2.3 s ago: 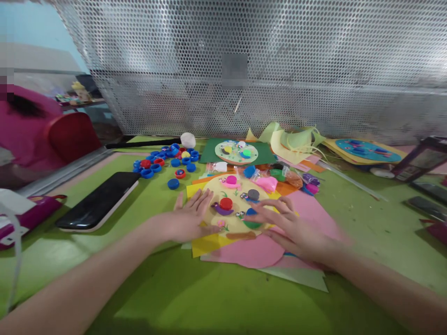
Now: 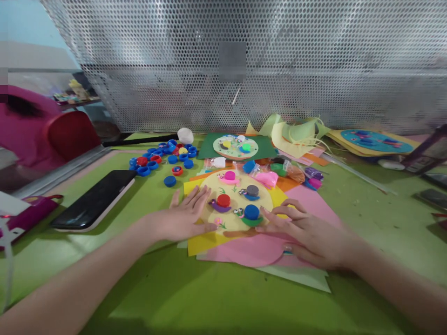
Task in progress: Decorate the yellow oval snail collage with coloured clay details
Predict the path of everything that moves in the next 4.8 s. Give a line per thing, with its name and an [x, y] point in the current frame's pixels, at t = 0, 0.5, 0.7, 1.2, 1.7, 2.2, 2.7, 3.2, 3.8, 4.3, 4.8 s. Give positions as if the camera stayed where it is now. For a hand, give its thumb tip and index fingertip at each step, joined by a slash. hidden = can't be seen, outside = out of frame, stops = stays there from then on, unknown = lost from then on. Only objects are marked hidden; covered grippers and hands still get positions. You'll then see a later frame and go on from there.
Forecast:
right hand: [284, 240]/[261, 213] [288, 236]/[263, 213] [293, 239]/[271, 209] [244, 260]/[224, 221] [255, 262]/[232, 226] [272, 252]/[250, 218] [259, 272]/[236, 228] [259, 266]/[238, 223] [278, 253]/[259, 218] [276, 259]/[257, 223] [278, 275]/[256, 229]

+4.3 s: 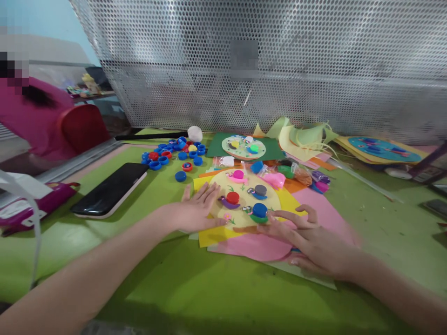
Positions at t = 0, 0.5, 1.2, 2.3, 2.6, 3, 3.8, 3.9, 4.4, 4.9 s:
left hand: [227, 220]/[220, 188] [229, 220]/[220, 188] [229, 220]/[221, 188] [230, 219]/[220, 188] [230, 220]/[220, 188] [230, 220]/[220, 188] [243, 239]/[238, 185] [248, 253]/[244, 194] [250, 254]/[241, 195] [251, 255]/[239, 194]
right hand: [283, 255]/[267, 219] [286, 270]/[266, 225] [294, 264]/[272, 224] [302, 262]/[278, 225] [302, 261]/[278, 223] [305, 267]/[279, 226] [316, 275]/[281, 232] [316, 269]/[284, 226] [304, 275]/[281, 225] [298, 292]/[279, 228]

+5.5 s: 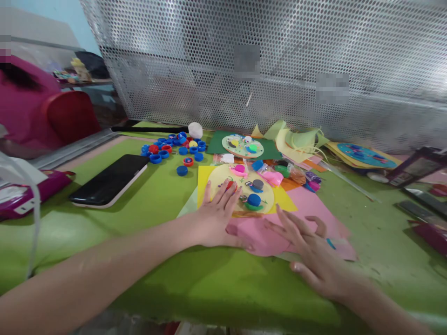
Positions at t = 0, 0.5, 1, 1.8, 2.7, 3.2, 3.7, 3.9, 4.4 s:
right hand: [288, 274]/[280, 217] [281, 287]/[271, 222] [281, 290]/[271, 226] [277, 294]/[267, 229] [287, 284]/[274, 225] [296, 261]/[292, 214] [294, 258]/[288, 211] [289, 257]/[285, 211] [301, 253]/[295, 210]

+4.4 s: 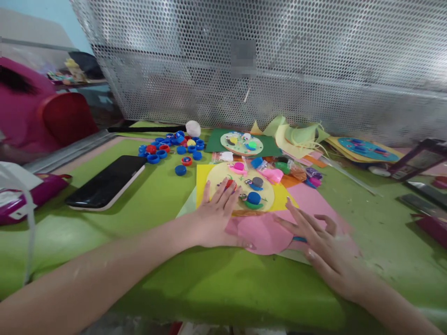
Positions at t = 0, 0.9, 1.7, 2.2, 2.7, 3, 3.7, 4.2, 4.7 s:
right hand: [302, 250]/[295, 207] [287, 256]/[280, 209] [289, 253]/[282, 209] [298, 262]/[290, 212] [300, 266]/[291, 218] [294, 275]/[287, 222] [292, 274]/[282, 220] [292, 267]/[290, 216] [292, 260]/[286, 220]

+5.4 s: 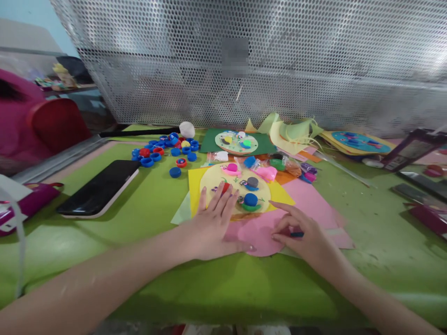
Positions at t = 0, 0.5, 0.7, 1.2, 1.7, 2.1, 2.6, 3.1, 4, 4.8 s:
left hand: [254, 251]/[238, 193] [245, 223]/[243, 186] [241, 211]/[252, 188] [243, 213]/[255, 194] [245, 212]/[255, 196] [243, 211]/[255, 197] [243, 204]/[250, 189] [241, 203]/[248, 189] [237, 205]/[247, 187] [237, 203]/[253, 193]
right hand: [274, 233]/[271, 206] [275, 233]/[272, 204] [276, 235]/[270, 205] [278, 230]/[272, 202] [291, 245]/[277, 224] [288, 244]/[275, 222] [281, 222]/[278, 194] [265, 205]/[263, 185] [266, 210]/[256, 192] [275, 219]/[257, 206]

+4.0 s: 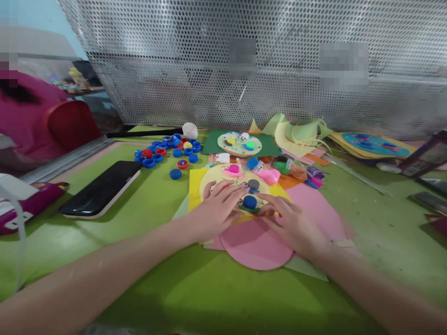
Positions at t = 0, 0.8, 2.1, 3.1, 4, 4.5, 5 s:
left hand: [237, 210]/[247, 191] [236, 208]/[253, 198] [238, 218]/[251, 194] [231, 198]/[238, 174] [226, 218]/[216, 171] [210, 219]/[198, 173] [210, 221]/[201, 175]
right hand: [267, 216]/[257, 197] [276, 227]/[257, 212] [276, 234]/[261, 211] [279, 222]/[267, 209] [266, 239]/[249, 214] [258, 246]/[236, 223] [263, 244]/[243, 213]

